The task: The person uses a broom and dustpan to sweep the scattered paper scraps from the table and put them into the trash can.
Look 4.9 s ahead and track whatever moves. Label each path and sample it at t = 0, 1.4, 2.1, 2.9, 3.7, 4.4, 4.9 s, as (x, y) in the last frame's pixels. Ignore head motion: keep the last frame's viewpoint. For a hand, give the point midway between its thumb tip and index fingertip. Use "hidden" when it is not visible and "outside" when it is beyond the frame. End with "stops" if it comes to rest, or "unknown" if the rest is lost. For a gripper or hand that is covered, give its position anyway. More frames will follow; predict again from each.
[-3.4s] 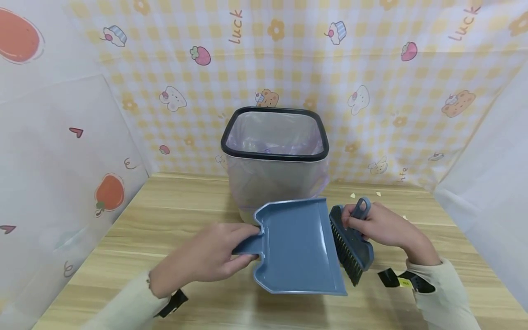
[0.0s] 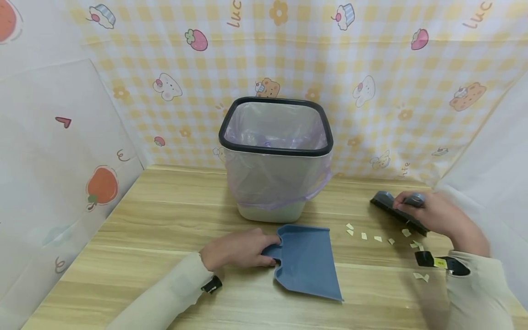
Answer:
blue hand broom: (398, 211) (352, 222) (389, 227) (376, 242) (325, 246) (363, 229) (362, 236)
pale yellow paper scraps: (371, 237) (363, 248) (366, 252) (364, 252) (307, 261) (299, 268) (299, 268)
right hand: (394, 209) (359, 228) (377, 216) (363, 230) (321, 234) (359, 214) (355, 220)

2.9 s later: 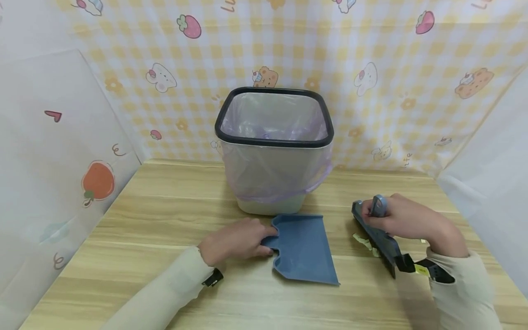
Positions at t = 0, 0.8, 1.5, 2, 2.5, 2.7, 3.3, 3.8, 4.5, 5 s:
blue dustpan: (303, 247) (301, 248) (303, 248) (302, 248) (302, 248) (303, 248) (304, 248) (312, 247) (324, 245) (325, 233)
blue hand broom: (377, 235) (326, 240) (364, 222) (363, 229) (341, 237) (353, 230) (377, 220) (373, 224) stops
pale yellow paper scraps: (365, 245) (307, 254) (300, 261) (300, 261) (300, 261) (300, 261) (300, 261) (308, 261) (319, 260) (321, 249)
left hand: (270, 251) (271, 250) (270, 250) (269, 250) (270, 250) (269, 250) (270, 250) (272, 249) (278, 246) (278, 232)
right hand: (364, 222) (322, 227) (360, 207) (356, 213) (339, 223) (350, 216) (374, 203) (369, 206) stops

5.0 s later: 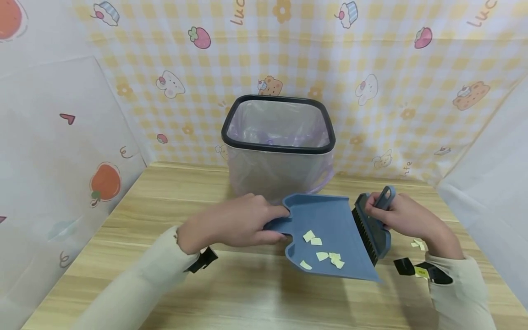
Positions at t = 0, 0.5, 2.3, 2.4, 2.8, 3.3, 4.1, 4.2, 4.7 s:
blue dustpan: (326, 237) (329, 231) (340, 180) (337, 168) (309, 133) (284, 115) (275, 111) (285, 117) (294, 100)
pale yellow paper scraps: (322, 252) (325, 248) (337, 197) (335, 184) (309, 146) (283, 124) (267, 139) (266, 142) hidden
left hand: (280, 235) (280, 229) (286, 182) (283, 173) (262, 140) (241, 123) (243, 110) (247, 106) (255, 102)

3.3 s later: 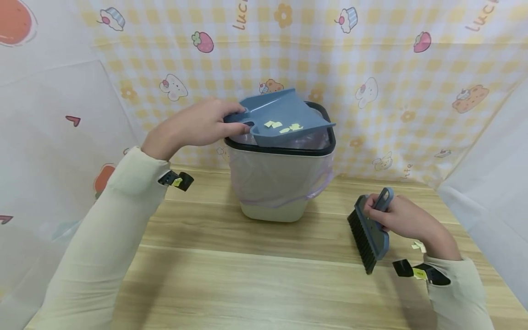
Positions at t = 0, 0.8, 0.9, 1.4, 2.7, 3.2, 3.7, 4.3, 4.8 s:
blue dustpan: (285, 117) (277, 114) (286, 119) (295, 103) (327, 181) (331, 226) (315, 240) (308, 250) (303, 252)
blue hand broom: (369, 232) (369, 232) (369, 232) (370, 232) (372, 242) (381, 232) (370, 232) stops
pale yellow paper scraps: (284, 126) (268, 141) (267, 144) hidden hidden hidden hidden hidden hidden
left hand: (243, 126) (245, 113) (249, 109) (256, 105) (276, 185) (283, 223) (279, 239) (274, 248) (272, 251)

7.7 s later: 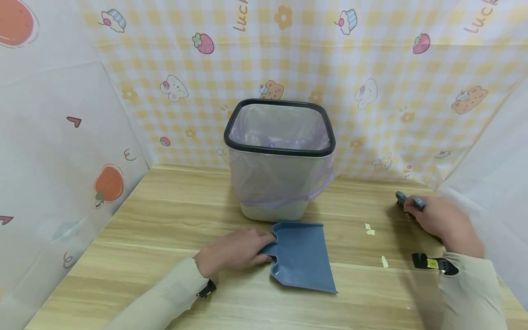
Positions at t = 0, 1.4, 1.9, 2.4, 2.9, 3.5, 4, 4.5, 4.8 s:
blue hand broom: (408, 204) (402, 229) (395, 235) (379, 234) (376, 228) (373, 235) (396, 238) (382, 241) (371, 236)
pale yellow paper scraps: (372, 236) (372, 236) (372, 236) (361, 245) (361, 245) (360, 248) stops
right hand: (408, 210) (390, 220) (381, 221) (371, 218) (367, 219) (368, 228) (381, 221) (369, 226) (362, 221)

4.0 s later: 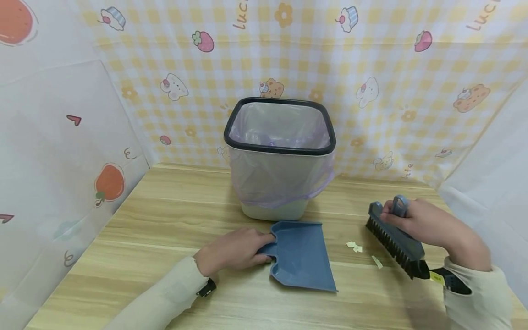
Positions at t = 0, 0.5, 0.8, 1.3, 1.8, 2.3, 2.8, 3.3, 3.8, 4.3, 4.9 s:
blue hand broom: (397, 237) (382, 240) (372, 235) (382, 238) (373, 239) (363, 238) (358, 238) (371, 238) (345, 243) (333, 240) (332, 243)
pale yellow paper scraps: (360, 249) (360, 249) (358, 250) (356, 252) (356, 252) (354, 251) (337, 253) (337, 253) (331, 254) (310, 256) (310, 256)
right hand: (381, 220) (369, 225) (362, 220) (369, 222) (359, 226) (350, 227) (354, 224) (359, 222) (335, 226) (329, 225) (325, 227)

